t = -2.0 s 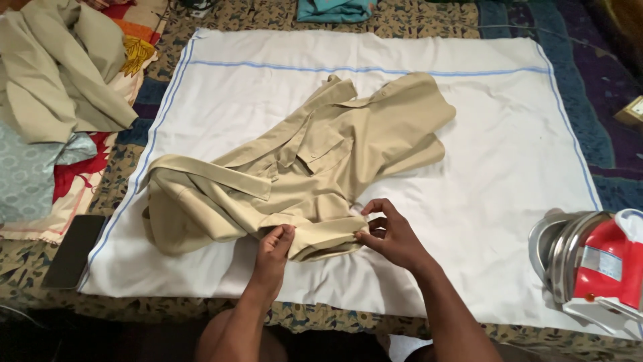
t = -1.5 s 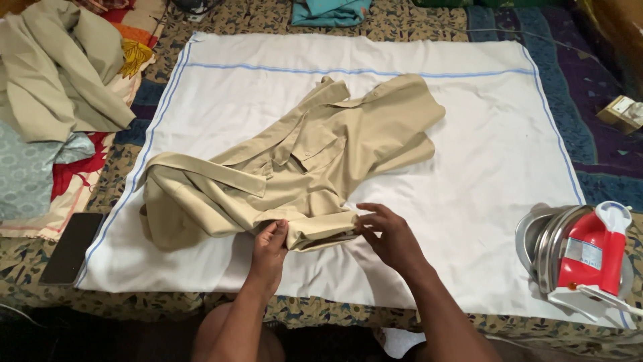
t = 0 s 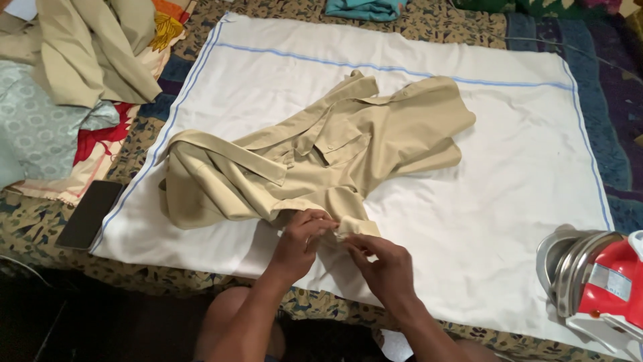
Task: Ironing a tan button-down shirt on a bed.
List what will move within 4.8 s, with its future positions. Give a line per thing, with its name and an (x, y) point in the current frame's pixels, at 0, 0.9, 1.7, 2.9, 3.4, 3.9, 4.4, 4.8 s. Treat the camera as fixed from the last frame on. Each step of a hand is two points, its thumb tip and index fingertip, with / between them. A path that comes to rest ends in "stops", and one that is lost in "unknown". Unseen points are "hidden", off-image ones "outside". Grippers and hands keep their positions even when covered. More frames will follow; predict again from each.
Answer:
tan button-down shirt: (316, 161) (308, 166) (301, 167) (313, 150) (338, 40) (328, 133) (329, 152) (340, 145)
left hand: (325, 233)/(334, 225) (278, 231)/(291, 202) (273, 217)/(282, 204) (277, 141)/(285, 137) outside (311, 198)/(314, 202) (316, 242)/(315, 237) (384, 182)/(397, 179)
right hand: (349, 249)/(348, 236) (367, 252)/(368, 238) (378, 244)/(380, 231) (404, 159)/(402, 156) outside (424, 221)/(421, 219) (420, 224)/(415, 226) (409, 199)/(413, 208)

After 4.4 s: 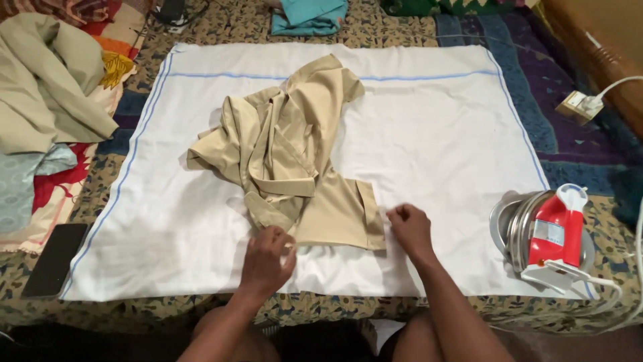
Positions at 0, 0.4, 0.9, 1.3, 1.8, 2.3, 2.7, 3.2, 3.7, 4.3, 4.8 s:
tan button-down shirt: (291, 161) (303, 153) (297, 146) (300, 148) (292, 155) (294, 155) (297, 143) (312, 151) (298, 154) (296, 161) (288, 156)
left hand: (292, 249)/(291, 245) (350, 181)/(362, 176) (328, 165)/(330, 162) (345, 192)/(347, 185) (321, 245)/(320, 235) (304, 230)/(308, 225) (298, 218)/(304, 214) (318, 199)/(318, 198) (287, 237)/(296, 236) (104, 244)/(82, 243) (85, 244)/(77, 249)
right hand: (390, 215)/(386, 218) (375, 193)/(381, 201) (390, 190)/(393, 197) (384, 192)/(397, 195) (382, 224)/(382, 214) (378, 225)/(381, 206) (384, 215)/(385, 196) (403, 200)/(407, 182) (384, 228)/(385, 211) (384, 237)/(384, 215) (384, 234)/(383, 212)

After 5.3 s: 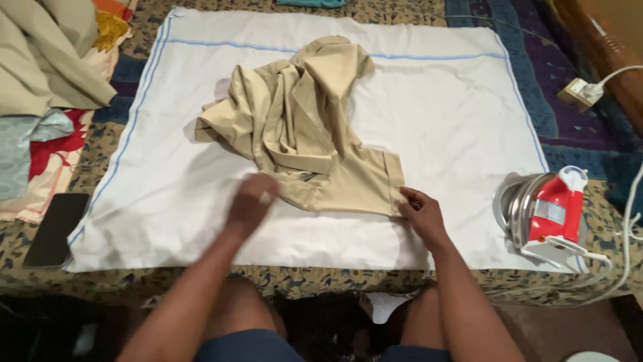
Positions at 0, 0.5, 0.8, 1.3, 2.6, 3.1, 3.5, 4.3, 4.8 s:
tan button-down shirt: (305, 129) (313, 127) (313, 126) (311, 120) (320, 122) (319, 124) (324, 123) (317, 125) (318, 125)
left hand: (275, 196)/(275, 191) (339, 208)/(339, 204) (337, 207)/(334, 207) (324, 193)/(326, 186) (344, 207)/(346, 205) (344, 206)/(347, 204) (333, 211)/(337, 200) (352, 136)/(347, 134) (389, 157)/(389, 150)
right hand: (401, 202)/(401, 188) (403, 200)/(405, 188) (405, 196)/(407, 184) (403, 181)/(406, 172) (419, 197)/(413, 186) (380, 201)/(415, 183) stops

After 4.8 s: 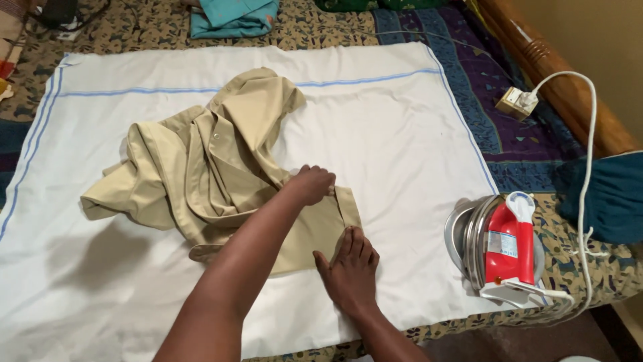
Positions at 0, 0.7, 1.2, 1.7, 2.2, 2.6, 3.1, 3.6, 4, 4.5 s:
tan button-down shirt: (239, 171) (235, 178) (233, 177) (237, 173) (233, 178) (227, 182) (227, 188) (228, 187) (226, 186) (228, 181)
left hand: (327, 194)/(327, 186) (321, 221)/(321, 198) (323, 219)/(316, 194) (320, 204)/(299, 179) (341, 216)/(330, 192) (313, 254)/(293, 221) (304, 269)/(276, 229) (270, 261)/(266, 232) (291, 245)/(291, 233) (318, 219)/(318, 197)
right hand: (317, 256)/(351, 228) (336, 248)/(348, 228) (328, 225)/(326, 201) (325, 226)/(326, 201) (318, 237)/(324, 200) (320, 227)/(326, 198) (318, 229)/(325, 199) (314, 235)/(327, 205) (314, 235)/(326, 205) (319, 236)/(330, 202)

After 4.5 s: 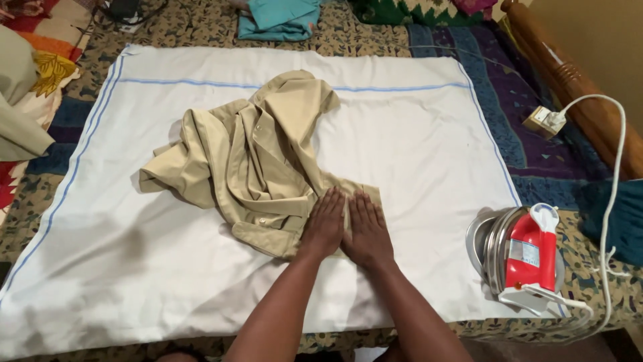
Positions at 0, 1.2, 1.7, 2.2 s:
tan button-down shirt: (266, 166) (291, 169) stops
red and white electric iron: (528, 255) (528, 255) (526, 244) (499, 244)
left hand: (341, 213)/(342, 193) (327, 246)/(318, 218) (328, 247)/(321, 220) (337, 246)/(330, 219)
right hand: (341, 228)/(354, 197) (366, 284)/(385, 254) (533, 235)/(567, 234) (503, 218)/(505, 228)

